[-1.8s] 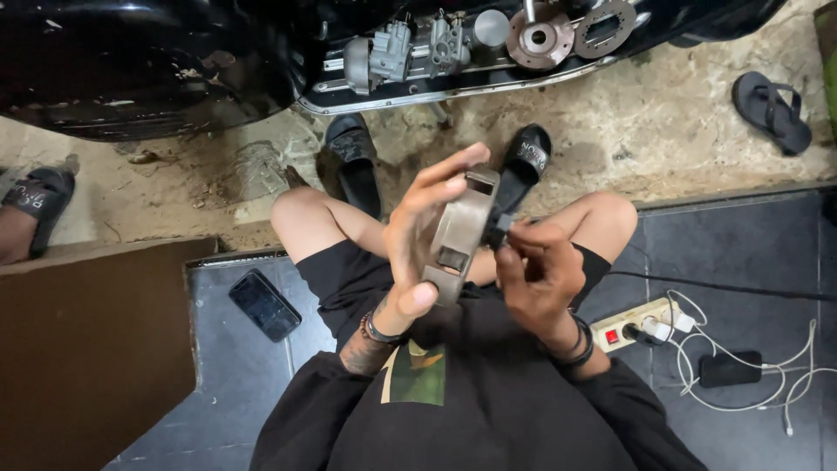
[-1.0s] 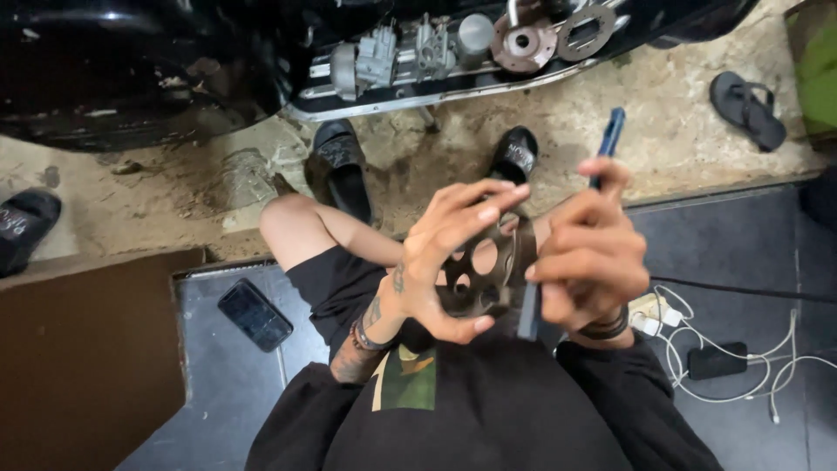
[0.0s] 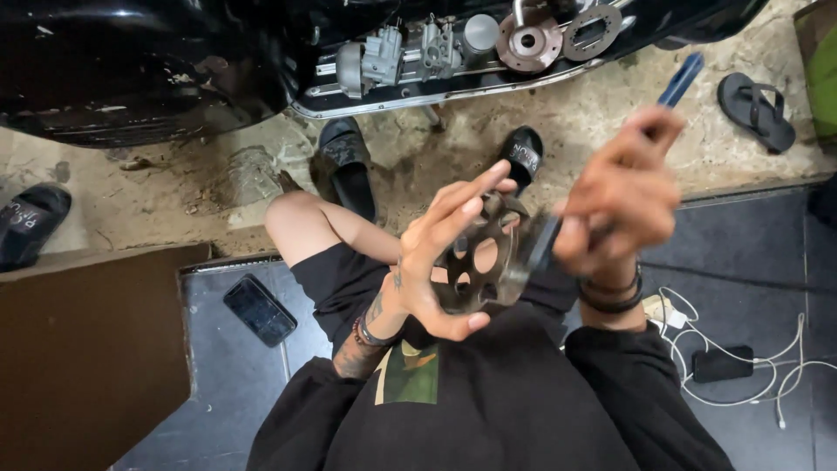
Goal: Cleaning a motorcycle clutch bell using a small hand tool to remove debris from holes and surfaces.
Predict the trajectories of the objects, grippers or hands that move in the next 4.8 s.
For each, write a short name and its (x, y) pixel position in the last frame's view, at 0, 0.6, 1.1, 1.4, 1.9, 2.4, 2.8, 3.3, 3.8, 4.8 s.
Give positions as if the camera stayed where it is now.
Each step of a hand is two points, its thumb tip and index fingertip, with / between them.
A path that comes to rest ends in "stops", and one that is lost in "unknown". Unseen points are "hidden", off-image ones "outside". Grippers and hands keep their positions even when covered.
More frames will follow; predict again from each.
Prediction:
round metal clutch bell with holes: (481, 255) (476, 275) (466, 293) (470, 300) (484, 276) (443, 231) (431, 221) (440, 227) (433, 229) (450, 231)
blue-handled wire brush: (612, 164) (579, 212) (530, 226) (526, 232) (545, 234) (486, 223) (466, 224) (491, 202) (476, 217) (485, 234)
left hand: (488, 311)/(484, 204) (467, 331)/(508, 246) (459, 340)/(487, 233) (452, 334)/(488, 239) (465, 310)/(501, 225) (417, 258)/(460, 164) (398, 249)/(436, 155) (425, 266)/(448, 169) (414, 268)/(438, 178) (436, 269)/(457, 174)
right hand: (558, 221)/(559, 215) (542, 256)/(541, 266) (533, 235)/(547, 206) (524, 253)/(535, 230) (556, 251)/(567, 220) (485, 232)/(491, 207) (461, 231)/(468, 208) (490, 210)/(499, 186) (480, 227)/(482, 206) (492, 246)/(480, 247)

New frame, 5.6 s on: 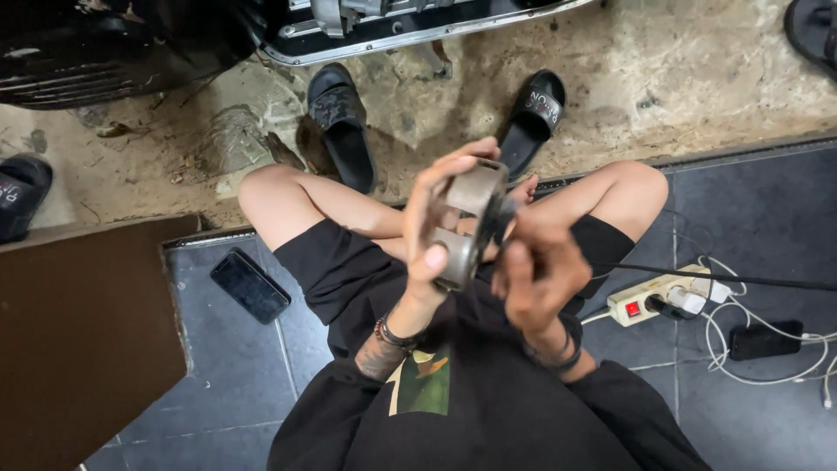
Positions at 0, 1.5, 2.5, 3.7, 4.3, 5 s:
round metal clutch bell with holes: (468, 224) (372, 247) (332, 225) (384, 222) (380, 224) (433, 222)
blue-handled wire brush: (504, 229) (427, 248) (412, 247) (455, 239) (452, 257) (493, 248)
left hand: (446, 258)/(473, 158) (355, 275)/(361, 185) (310, 247)/(308, 156) (350, 253)/(369, 138) (347, 260)/(364, 138) (391, 243)/(424, 149)
right hand: (521, 240)/(516, 219) (439, 258)/(431, 222) (423, 256)/(411, 227) (464, 244)/(460, 221) (454, 268)/(454, 254) (489, 259)/(502, 230)

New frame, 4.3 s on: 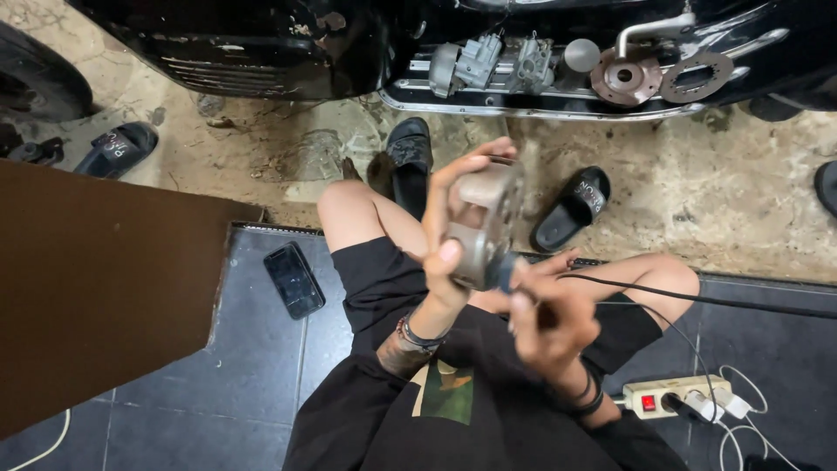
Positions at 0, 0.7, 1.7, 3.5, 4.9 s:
round metal clutch bell with holes: (484, 224) (525, 234) (517, 241) (581, 248) (522, 216)
blue-handled wire brush: (514, 280) (552, 280) (553, 266) hidden (553, 262)
left hand: (454, 245)/(484, 154) (486, 243)/(529, 174) (467, 272)/(512, 183) (530, 257)/(579, 192) (452, 240)/(517, 150)
right hand: (514, 290)/(517, 277) (547, 289)/(564, 266) (555, 283)/(571, 242) outside (557, 260)/(564, 251)

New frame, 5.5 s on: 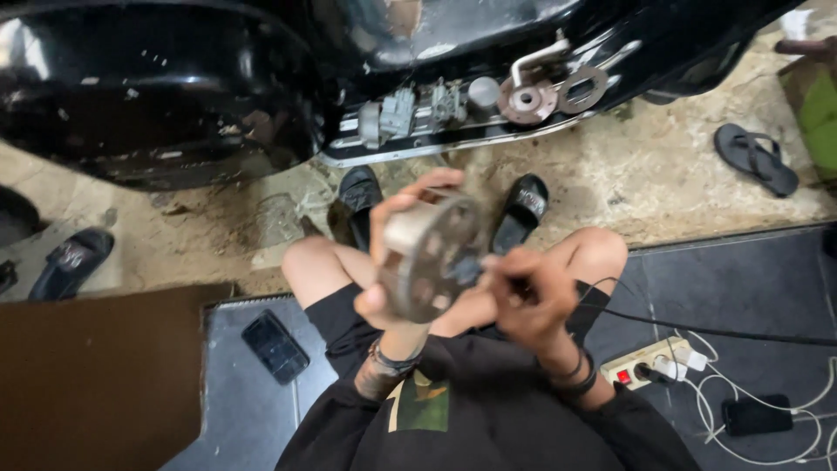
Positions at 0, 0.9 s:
round metal clutch bell with holes: (432, 254) (485, 269)
blue-handled wire brush: (484, 272) (538, 218)
left hand: (378, 303)/(418, 194) (418, 259)/(514, 195)
right hand: (486, 270)/(493, 264) (537, 217)/(528, 208)

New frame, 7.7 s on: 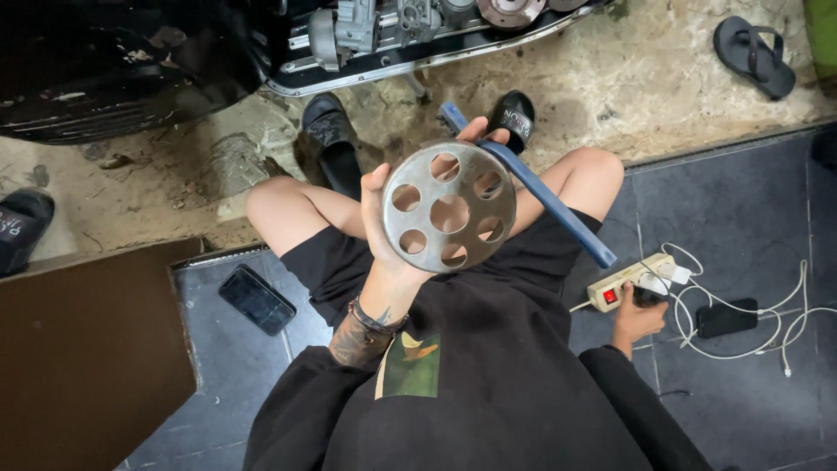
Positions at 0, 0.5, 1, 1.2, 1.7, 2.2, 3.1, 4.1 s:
round metal clutch bell with holes: (449, 208) (443, 208) (451, 210) (445, 209) (442, 218) (447, 215) (425, 223) (394, 209)
blue-handled wire brush: (530, 181) (526, 181) (529, 186) (522, 185) (515, 195) (519, 190) (512, 163) (465, 204)
cream power strip with red switch: (630, 283) (630, 283) (630, 283) (630, 283) (630, 283) (633, 316) (606, 321) (606, 321)
left hand: (383, 162)/(478, 122) (378, 165)/(473, 123) (383, 163)/(486, 126) (377, 163)/(480, 125) (378, 178)/(472, 141) (381, 173)/(479, 136) (403, 220)/(454, 150) (364, 223)/(412, 124)

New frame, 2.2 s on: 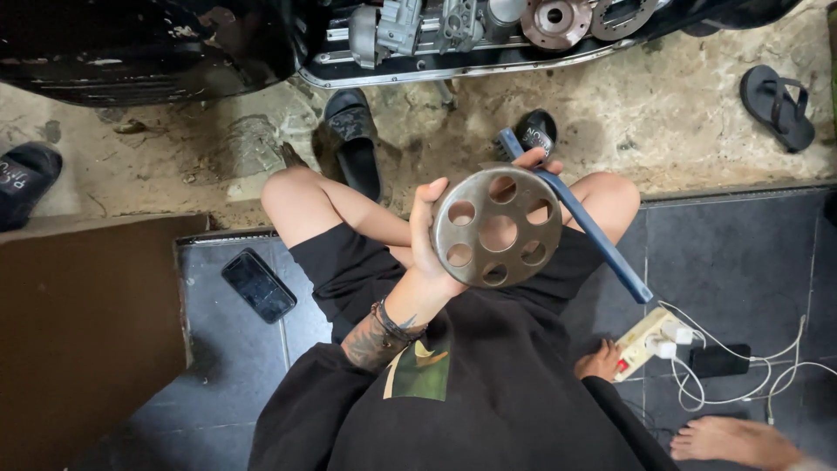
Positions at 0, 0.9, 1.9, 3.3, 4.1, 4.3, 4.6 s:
round metal clutch bell with holes: (497, 228) (476, 234) (456, 218) (467, 225) (452, 216) (460, 224) (465, 223)
blue-handled wire brush: (578, 213) (558, 181) (505, 215) (519, 192) (492, 214) (518, 189) (524, 184)
cream power strip with red switch: (642, 344) (661, 360) stops
left hand: (439, 177)/(539, 152) (458, 228)/(513, 163) (428, 229)/(483, 132) (435, 238)/(486, 141) (429, 230)/(470, 132) (434, 245)/(482, 139) (444, 244)/(487, 137)
right hand: (590, 353)/(605, 336) (557, 193)/(554, 173) (510, 217)/(511, 244) (511, 212)/(524, 185) (501, 218)/(506, 192) (517, 203)/(525, 175) (520, 194)/(529, 167)

